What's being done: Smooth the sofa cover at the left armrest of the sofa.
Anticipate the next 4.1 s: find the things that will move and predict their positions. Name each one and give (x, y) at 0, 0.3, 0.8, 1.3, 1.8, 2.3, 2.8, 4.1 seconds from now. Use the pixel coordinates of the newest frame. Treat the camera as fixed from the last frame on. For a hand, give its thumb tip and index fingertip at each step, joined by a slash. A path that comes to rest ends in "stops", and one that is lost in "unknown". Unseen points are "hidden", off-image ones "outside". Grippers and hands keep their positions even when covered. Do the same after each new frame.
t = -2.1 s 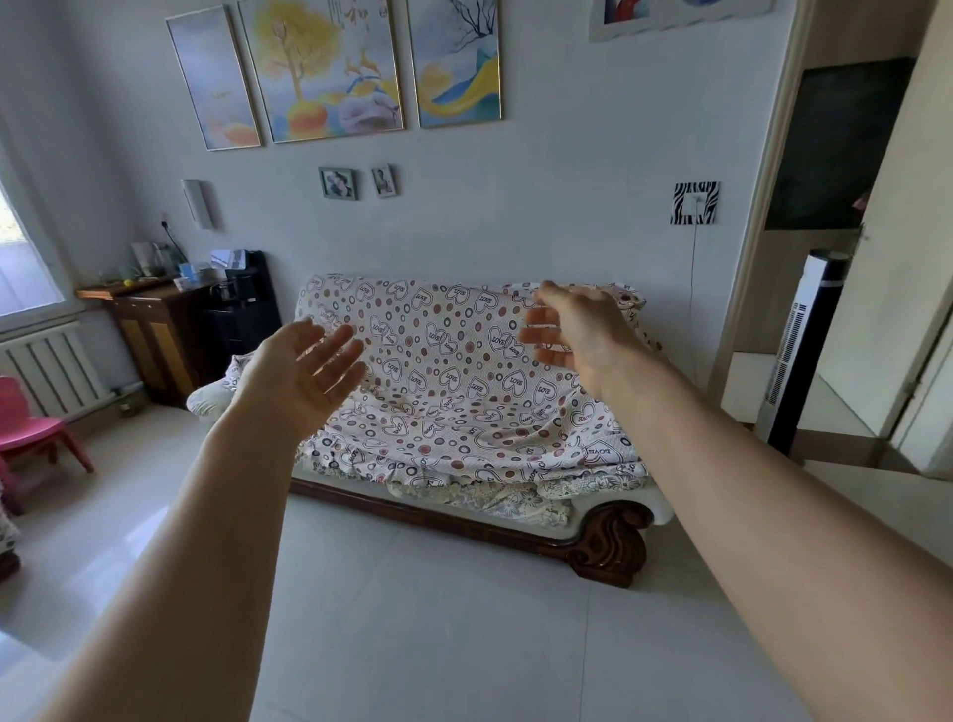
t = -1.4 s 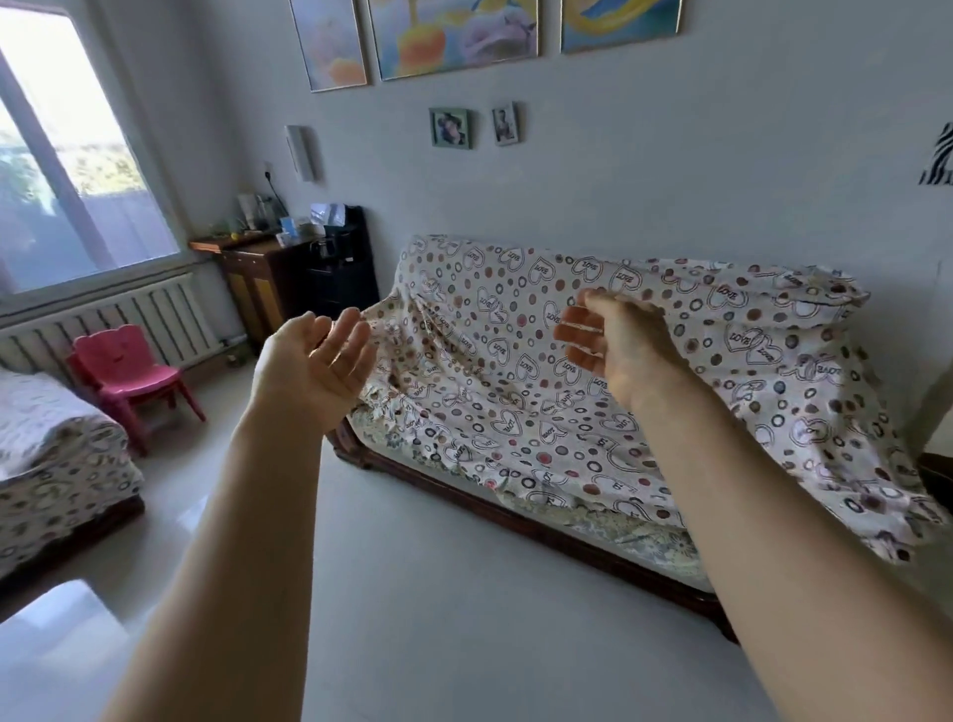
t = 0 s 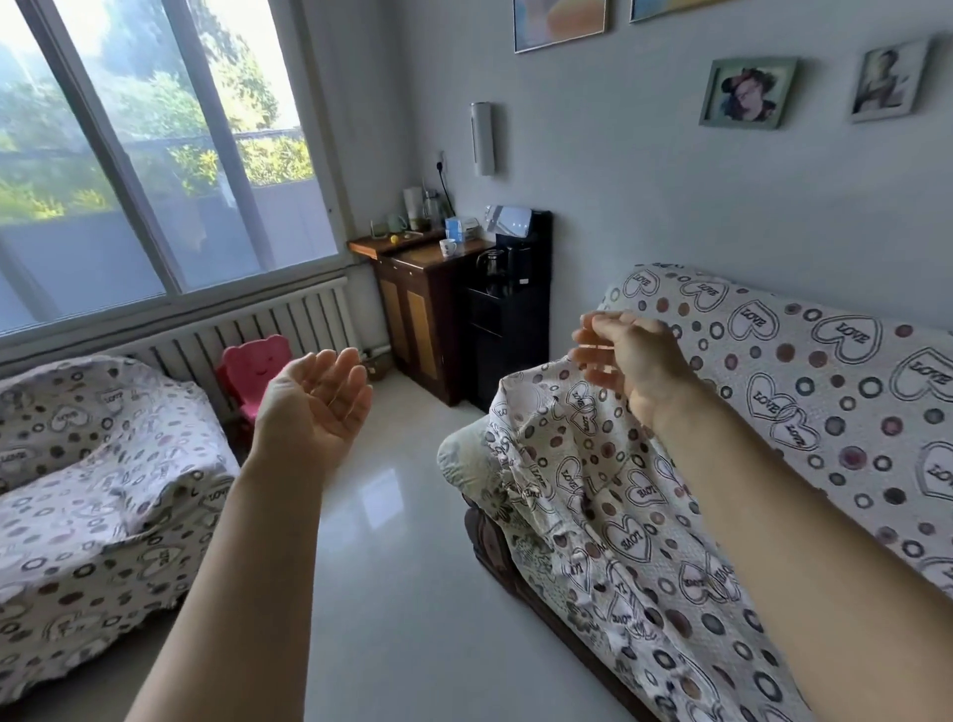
white sofa cover with hearts and dots: (804, 432) (804, 432) (804, 432) (804, 432) (804, 432) (804, 432) (804, 432) (636, 276)
left hand: (321, 360)/(336, 354) (312, 312)/(323, 306) (367, 243)/(374, 242) (419, 229)/(426, 229) (488, 235)/(490, 236) (559, 229)/(563, 232) (617, 241)/(617, 243) (631, 267)/(634, 267)
right hand: (596, 320)/(580, 318) (500, 281)/(488, 280) (463, 242)/(455, 241) (477, 235)/(475, 236) (518, 239)/(517, 239) (583, 234)/(583, 235) (621, 253)/(619, 252) (629, 278)/(649, 276)

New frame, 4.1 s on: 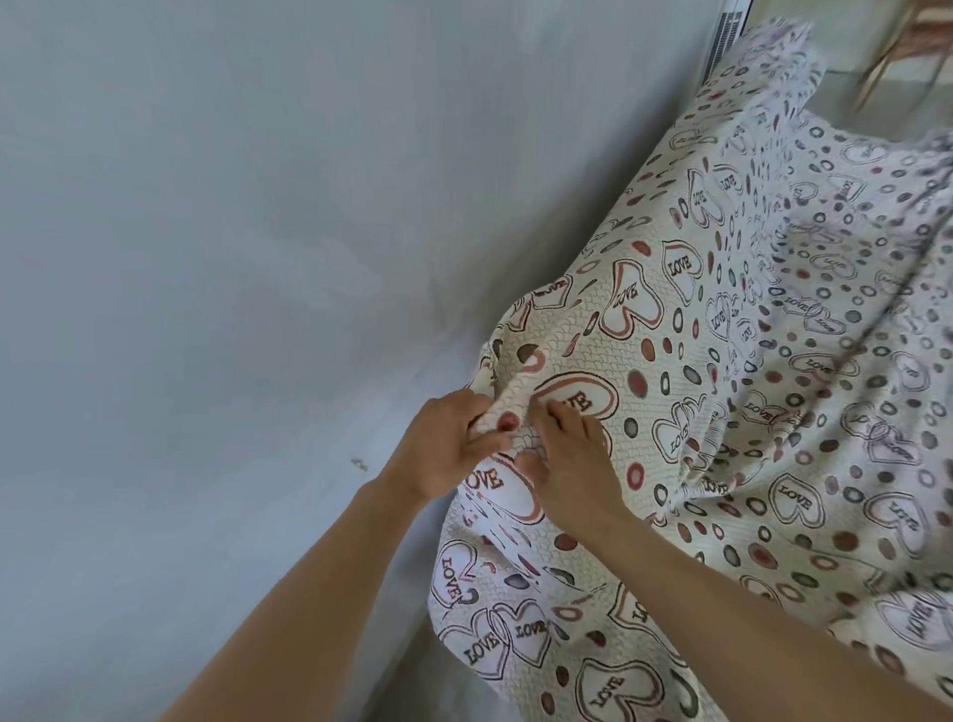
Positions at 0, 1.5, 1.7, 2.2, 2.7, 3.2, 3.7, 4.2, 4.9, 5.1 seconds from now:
white sofa cover with hearts and dots: (737, 395) (729, 399) (724, 396) (711, 388) (725, 394) (729, 402) (721, 406) (715, 404) (703, 426) (703, 431)
left hand: (511, 432)/(490, 427) (460, 437)/(466, 461) (454, 455)/(451, 467) (444, 446)/(456, 466) (451, 449)/(456, 472) (473, 525)/(492, 535) (526, 572)/(537, 584) (559, 588)/(562, 584) (546, 583)/(550, 589) (550, 587)/(547, 601)
right hand: (521, 449)/(532, 396) (555, 546)/(550, 498) (571, 516)/(546, 509) (565, 543)/(541, 538) (555, 538)/(543, 537) (595, 549)/(612, 565) (578, 583)/(582, 581) (586, 565)/(591, 585) (588, 583)/(607, 616) (579, 615)/(589, 637)

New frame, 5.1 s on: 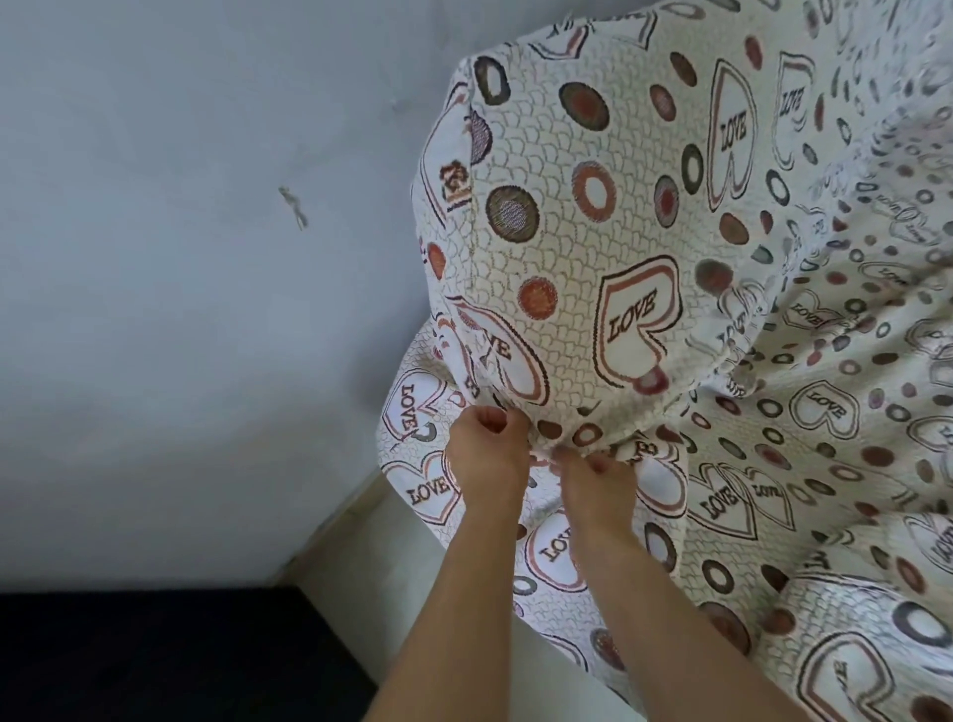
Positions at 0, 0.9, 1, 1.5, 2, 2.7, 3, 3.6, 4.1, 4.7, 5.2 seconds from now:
white sofa cover with hearts and dots: (737, 320) (673, 309) (646, 299) (583, 304) (575, 308) (703, 323) (725, 331) (759, 359) (858, 378) (916, 406) outside
left hand: (522, 409)/(514, 425) (468, 380)/(461, 383) (450, 336)/(451, 353) (447, 318)/(458, 337) (437, 334)/(425, 346) (499, 418)/(502, 419) (546, 452)/(548, 453) (535, 462)/(536, 475) (878, 664)/(911, 679) outside outside
right hand: (551, 448)/(558, 475) (513, 456)/(505, 463) (470, 436)/(470, 435) (466, 366)/(451, 379) (446, 382)/(437, 390) (546, 457)/(535, 470) (587, 433)/(577, 468) (607, 477)/(614, 520) outside outside outside

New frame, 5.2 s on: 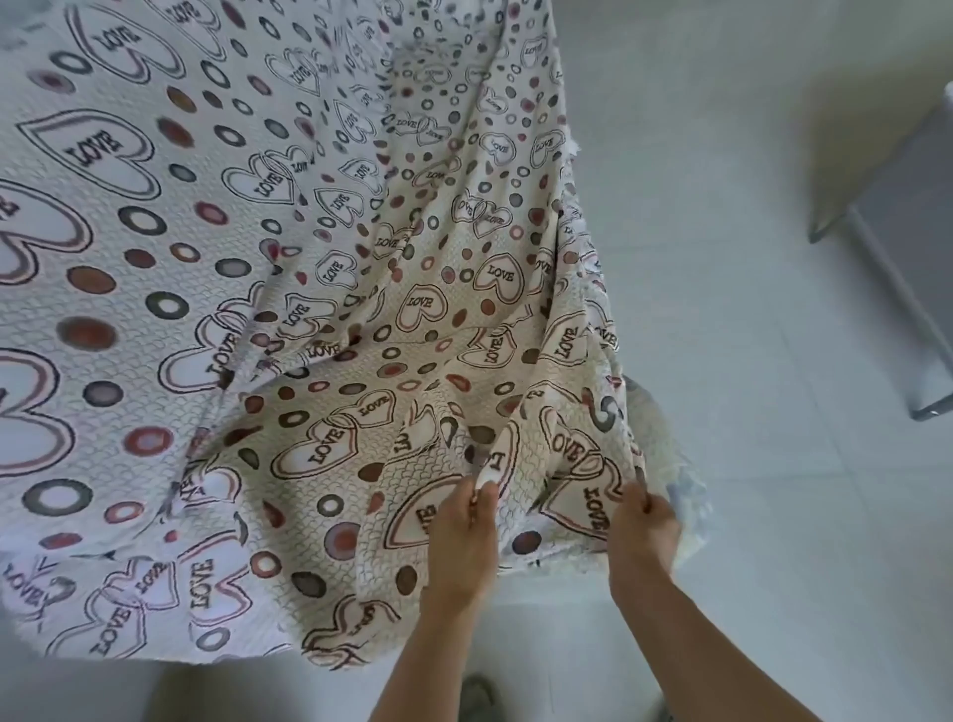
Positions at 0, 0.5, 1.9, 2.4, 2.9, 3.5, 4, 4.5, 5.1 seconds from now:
white sofa cover with hearts and dots: (335, 298) (424, 335) (457, 352) (438, 353) (428, 356) (444, 362) (445, 350) (443, 330) (438, 331)
left hand: (501, 473)/(503, 494) (654, 598)/(649, 583) (691, 531)/(697, 531) (638, 522)/(613, 496) (654, 593)/(652, 584) (624, 559)/(639, 560) (641, 508)/(612, 484) (665, 486)/(656, 465) (673, 517)/(671, 502)
right hand: (636, 480)/(615, 500) (742, 571)/(733, 595) (709, 461)/(723, 488) (752, 490)/(758, 498) (736, 503)/(738, 495) (686, 487)/(680, 475) (661, 468)/(674, 476) (709, 486)/(720, 505) (711, 498)/(714, 499)

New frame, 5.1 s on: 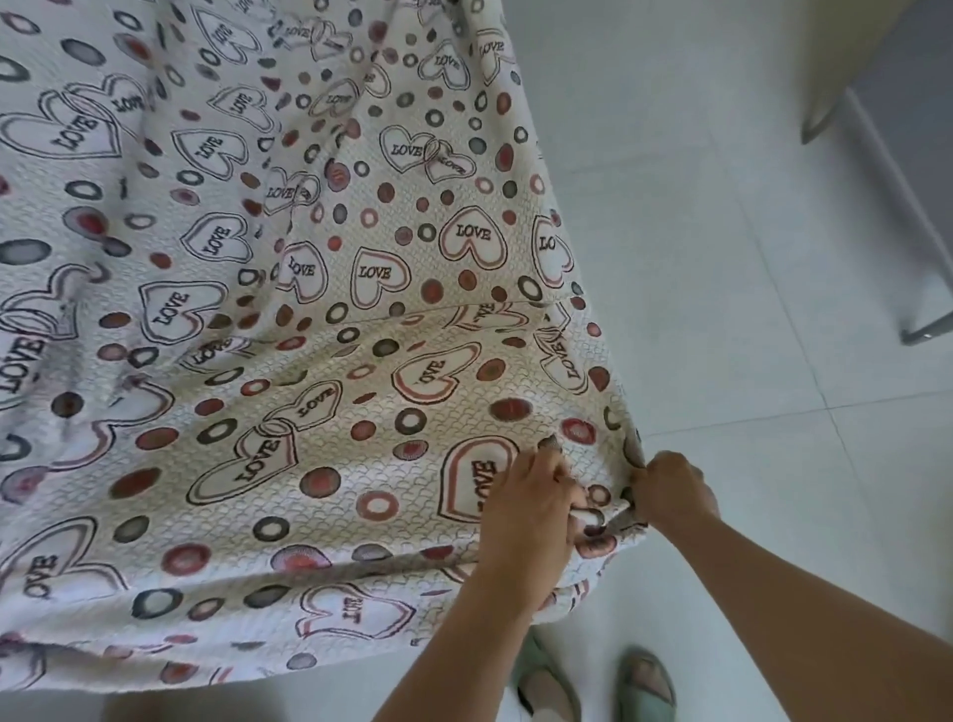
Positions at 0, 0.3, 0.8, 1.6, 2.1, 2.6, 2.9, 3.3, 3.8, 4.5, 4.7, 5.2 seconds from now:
white sofa cover with hearts and dots: (290, 313) (297, 318) (310, 345) (244, 388) (149, 390) (139, 409) (132, 400) (184, 398) (312, 410) (351, 446) (338, 454) (276, 467)
left hand: (581, 521)/(580, 502) (591, 579)/(598, 595) (599, 580)/(604, 599) (374, 599)/(367, 558) (242, 635)/(240, 577) (93, 626)/(97, 623) (107, 603)/(120, 567) (303, 603)/(313, 534) (525, 567)/(539, 525) (518, 601)/(513, 600) (517, 609)/(507, 609) (361, 610)/(359, 625)
right hand: (642, 481)/(646, 481) (651, 542)/(660, 532) (599, 439)/(610, 457) (461, 548)/(459, 502) (271, 587)/(300, 540) (245, 628)/(213, 608) (227, 623)/(198, 603) (383, 596)/(373, 532) (592, 581)/(597, 551) (583, 572)/(586, 584) (585, 586)/(583, 597) (470, 617)/(473, 626)

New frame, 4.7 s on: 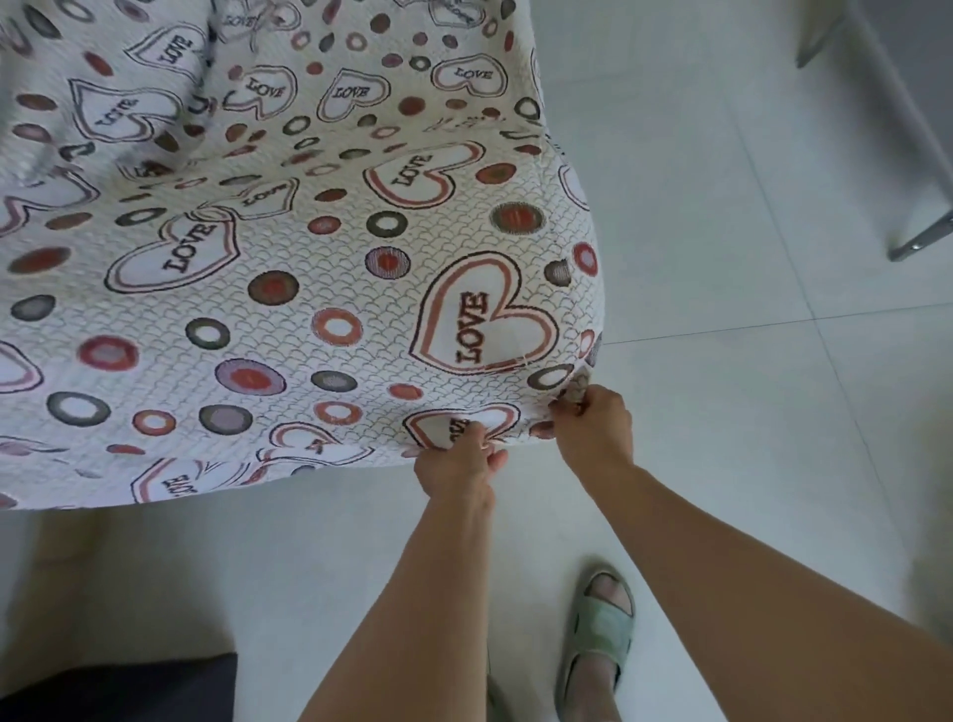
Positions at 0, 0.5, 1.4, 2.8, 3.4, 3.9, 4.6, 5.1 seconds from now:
white sofa cover with hearts and dots: (283, 216) (201, 200) (59, 171) outside outside outside outside outside
left hand: (487, 429)/(476, 433) (304, 414)/(301, 430) (48, 437)/(51, 457) outside outside outside outside outside
right hand: (565, 404)/(562, 417) (432, 413)/(435, 424) (28, 421)/(35, 401) outside outside outside outside outside

